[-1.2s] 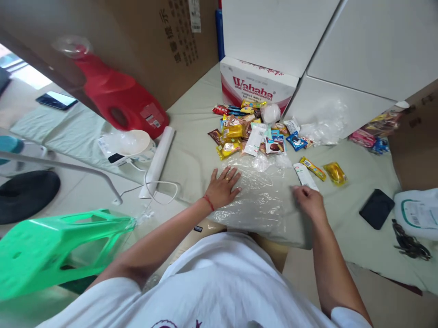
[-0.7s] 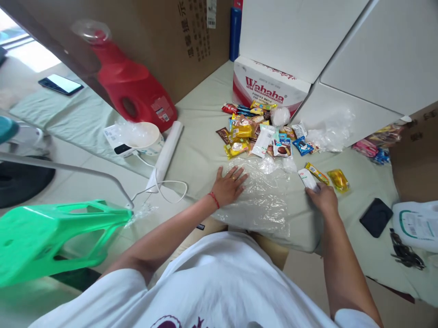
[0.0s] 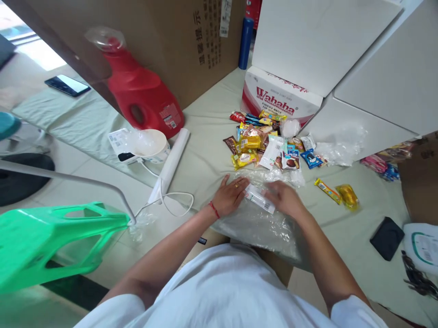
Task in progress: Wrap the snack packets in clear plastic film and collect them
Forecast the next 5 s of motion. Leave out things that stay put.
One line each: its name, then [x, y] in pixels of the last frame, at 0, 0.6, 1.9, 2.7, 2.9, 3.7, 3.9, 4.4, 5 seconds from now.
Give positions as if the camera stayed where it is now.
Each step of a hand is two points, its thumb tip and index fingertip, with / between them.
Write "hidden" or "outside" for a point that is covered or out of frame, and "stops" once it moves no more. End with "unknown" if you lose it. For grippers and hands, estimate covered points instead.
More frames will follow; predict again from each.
clear plastic film sheet: [259, 211] [259, 211] [259, 211] [259, 211] [259, 211] [259, 208] [261, 207] [258, 190] [262, 191]
white snack packet: [272, 152] [279, 153] [260, 205] [268, 220] [268, 220] [268, 220] [268, 220] [268, 220] [272, 210]
long yellow snack packet: [328, 190] [328, 190] [328, 190] [285, 188] [254, 195] [262, 201] [262, 201] [262, 201] [268, 201]
left hand: [245, 191]/[253, 181] [238, 193]/[250, 185] [240, 193]/[251, 183] [237, 193]/[248, 185] [238, 194]/[249, 185] [230, 217]/[241, 208] [228, 243]/[236, 240] [230, 187]/[229, 185] [256, 208]/[264, 203]
right hand: [264, 188]/[266, 181] [288, 159]/[285, 154] [260, 212]/[259, 197] [288, 194]/[283, 185] [258, 197]/[253, 188] [273, 240]/[271, 223] [280, 251]/[275, 243] [288, 196]/[285, 198] [260, 173]/[258, 172]

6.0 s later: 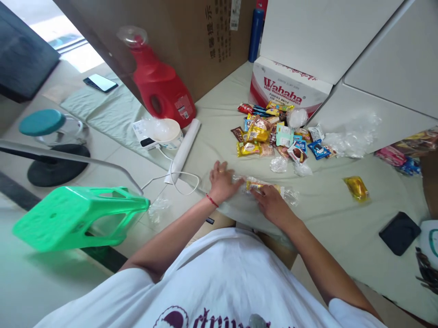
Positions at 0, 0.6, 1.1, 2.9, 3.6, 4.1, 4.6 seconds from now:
clear plastic film sheet: [267, 190] [271, 188] [272, 191] [392, 157] stops
clear plastic film sheet: hidden hidden hidden hidden [266, 181] [270, 189] [258, 182]
right hand: [261, 200]/[249, 190] [274, 200]/[268, 191] [286, 194]/[286, 194] [407, 148]/[395, 146] [268, 187]/[272, 186] [287, 191]/[288, 190] unknown

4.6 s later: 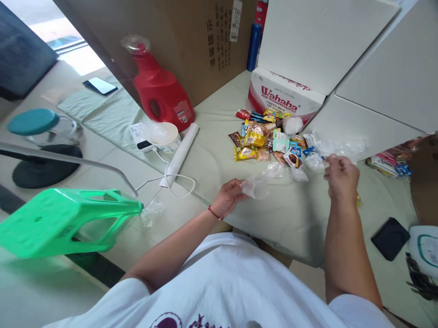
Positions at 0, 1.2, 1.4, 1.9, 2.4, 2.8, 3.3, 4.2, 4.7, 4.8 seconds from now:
clear plastic film sheet: [255, 186] [263, 198] [272, 200] [284, 204] [280, 202] [285, 204] [266, 197] [269, 194] [262, 203] [265, 206]
left hand: [246, 186]/[240, 189] [258, 181]/[260, 184] [256, 183]/[254, 187] [269, 195]/[266, 189] [244, 203]/[243, 200] [259, 208]/[263, 193] [236, 202]/[234, 203] [247, 205]/[241, 207] [234, 205]/[230, 206] [232, 209]/[231, 210]

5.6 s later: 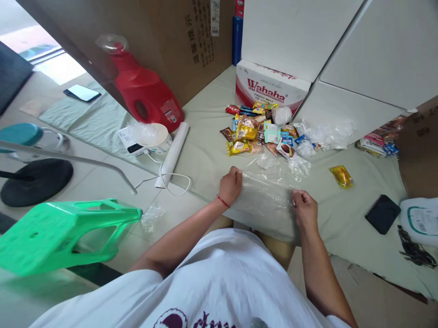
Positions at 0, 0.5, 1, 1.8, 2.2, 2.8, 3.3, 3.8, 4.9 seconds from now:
clear plastic film sheet: [267, 193] [264, 194] [264, 197] [264, 197] [264, 197] [264, 197] [264, 197] [264, 197] [253, 211]
blue and white chocolate snack packet: [285, 149] [285, 149] [285, 149] [268, 190] [261, 190] [261, 190] hidden hidden hidden
pale green snack packet: [272, 133] [272, 133] [272, 133] [272, 133] [272, 133] [281, 145] [257, 188] [260, 186] [261, 194]
left hand: [239, 172]/[241, 175] [241, 185]/[246, 181] [253, 190]/[255, 175] [251, 185]/[256, 174] [248, 181]/[253, 171] [248, 182]/[254, 171] [245, 182]/[250, 171] [243, 183]/[248, 172] [239, 231]/[250, 236]
right hand: [294, 190]/[291, 194] [287, 199]/[281, 193] [300, 206]/[292, 204] [273, 182]/[265, 179] [276, 156]/[276, 165] [286, 152]/[279, 139] [263, 199]/[257, 185] [259, 204]/[256, 175] [265, 200]/[259, 192]

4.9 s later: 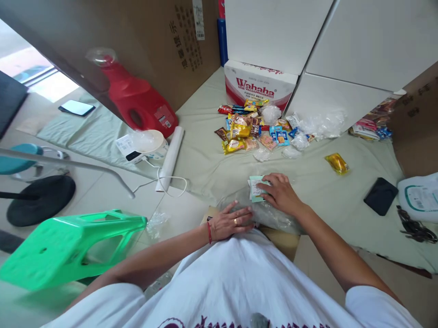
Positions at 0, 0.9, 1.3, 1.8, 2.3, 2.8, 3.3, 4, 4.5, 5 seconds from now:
clear plastic film sheet: [252, 205] [270, 188] [270, 182] [267, 183] [272, 185] [269, 188] [267, 185] [272, 194] [271, 195] [267, 194]
pale green snack packet: [259, 188] [260, 185] [262, 186] [265, 185] [270, 187] [262, 192] [262, 191] [276, 193] [272, 194] [269, 194]
left hand: [241, 226]/[252, 230] [253, 186]/[257, 183] [253, 179]/[254, 180] [252, 182]/[261, 178] [260, 184]/[266, 185] [249, 184]/[251, 183] [239, 171]/[238, 161] [268, 196]/[272, 196] [266, 199]/[269, 198] [262, 192]/[267, 192]
right hand: [263, 194]/[257, 186] [259, 193]/[254, 181] [266, 184]/[256, 177] [277, 194]/[274, 186] [292, 180]/[288, 179] [272, 191]/[268, 185] [272, 190]/[267, 184] [277, 172]/[278, 167] [277, 186]/[271, 190] [273, 204]/[263, 201]

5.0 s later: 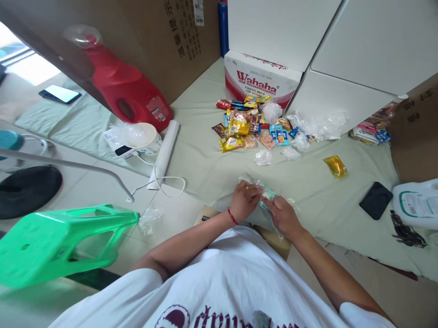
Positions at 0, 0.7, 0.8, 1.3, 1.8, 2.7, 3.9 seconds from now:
pale green snack packet: [266, 196] [262, 195] [261, 194] [270, 196] [266, 193] [258, 190] [257, 190]
left hand: [259, 193]/[264, 194] [251, 185]/[248, 186] [252, 184]/[250, 187] [263, 190]/[264, 187] [265, 189]/[256, 190] [257, 187]/[246, 185] [257, 189]/[246, 186]
right hand: [270, 207]/[260, 202] [266, 210]/[257, 199] [265, 211]/[257, 199] [269, 213]/[257, 204] [299, 209]/[299, 194] [283, 197]/[282, 198] [274, 199]/[274, 190]

